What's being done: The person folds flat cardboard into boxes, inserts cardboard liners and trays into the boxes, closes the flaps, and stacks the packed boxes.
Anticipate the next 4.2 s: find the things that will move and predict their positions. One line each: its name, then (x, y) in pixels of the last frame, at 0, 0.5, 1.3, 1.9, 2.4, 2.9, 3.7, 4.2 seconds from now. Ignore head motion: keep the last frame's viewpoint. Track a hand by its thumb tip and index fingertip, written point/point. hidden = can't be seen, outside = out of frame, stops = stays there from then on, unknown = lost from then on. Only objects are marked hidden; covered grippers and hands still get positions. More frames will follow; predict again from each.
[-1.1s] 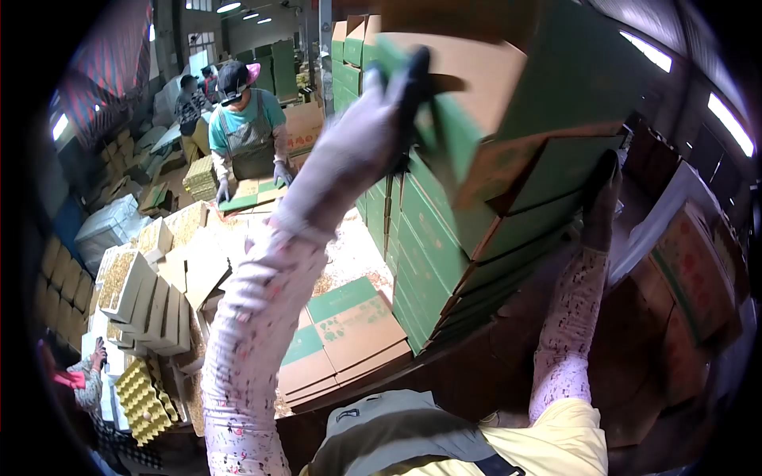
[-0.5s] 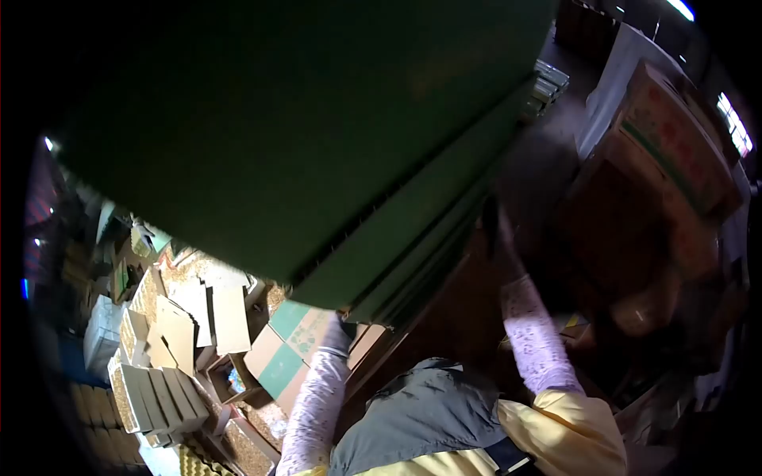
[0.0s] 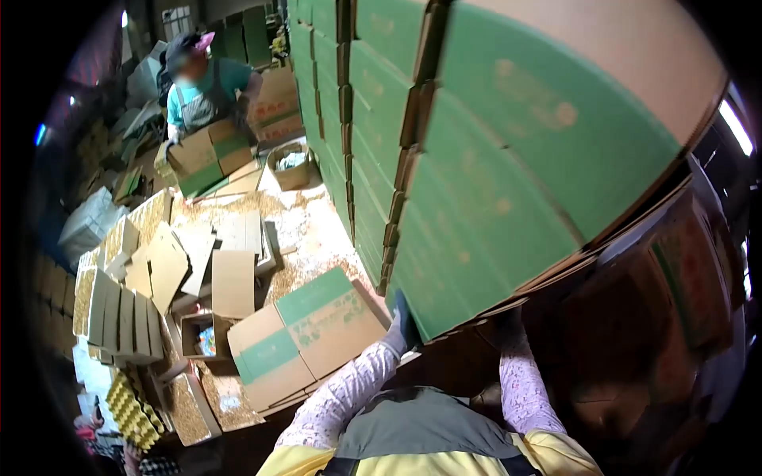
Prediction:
closed green and brown box: (571, 107) (387, 131) stops
stack of green boxes: (470, 238) (427, 271) stops
folding green and brown carton: (306, 336) (289, 337) (241, 352) (225, 375) (229, 362) (229, 355) (238, 354) (280, 362)
white foam tray with husks: (188, 407) (188, 407) (188, 407) (188, 407) (188, 407) (188, 407) (172, 400) (191, 344)
left hand: (399, 290)/(427, 290) (323, 385)/(299, 345) (223, 398)/(216, 380) (228, 375)/(222, 373) (222, 368)/(195, 324) (230, 398)/(220, 384) (171, 422)/(174, 432) (163, 389)/(161, 372)
right hand: (517, 289)/(498, 284) (437, 352)/(440, 343) (343, 336)/(347, 339) (241, 360)/(241, 349) (269, 358)/(281, 332) (267, 388)/(267, 378) (268, 333)/(275, 313) (287, 319)/(290, 311)

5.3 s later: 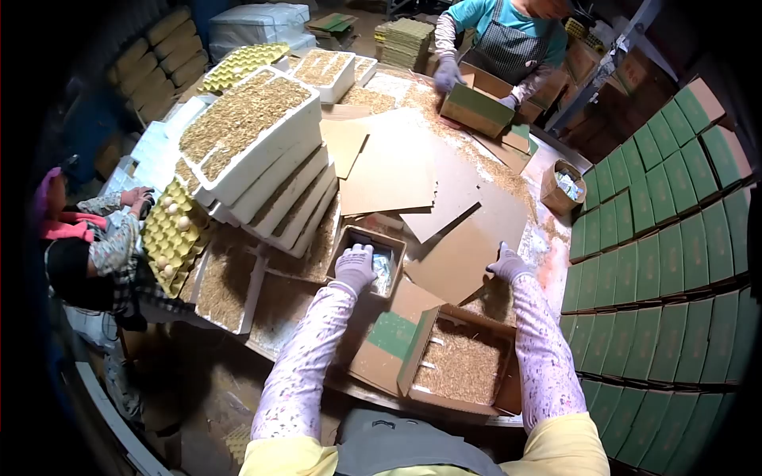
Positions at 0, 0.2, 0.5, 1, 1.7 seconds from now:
brown cardboard liner sheet: (456, 262) (463, 260) (547, 281) (479, 373) hidden
left hand: (374, 269)/(370, 253) (369, 251)/(366, 247) (406, 279)/(416, 261) (400, 342)/(403, 327) (462, 351)/(459, 323)
right hand: (490, 264)/(504, 243) (502, 272)/(503, 261) (574, 314)/(585, 293) (490, 401)/(505, 368) (528, 365)/(519, 359)

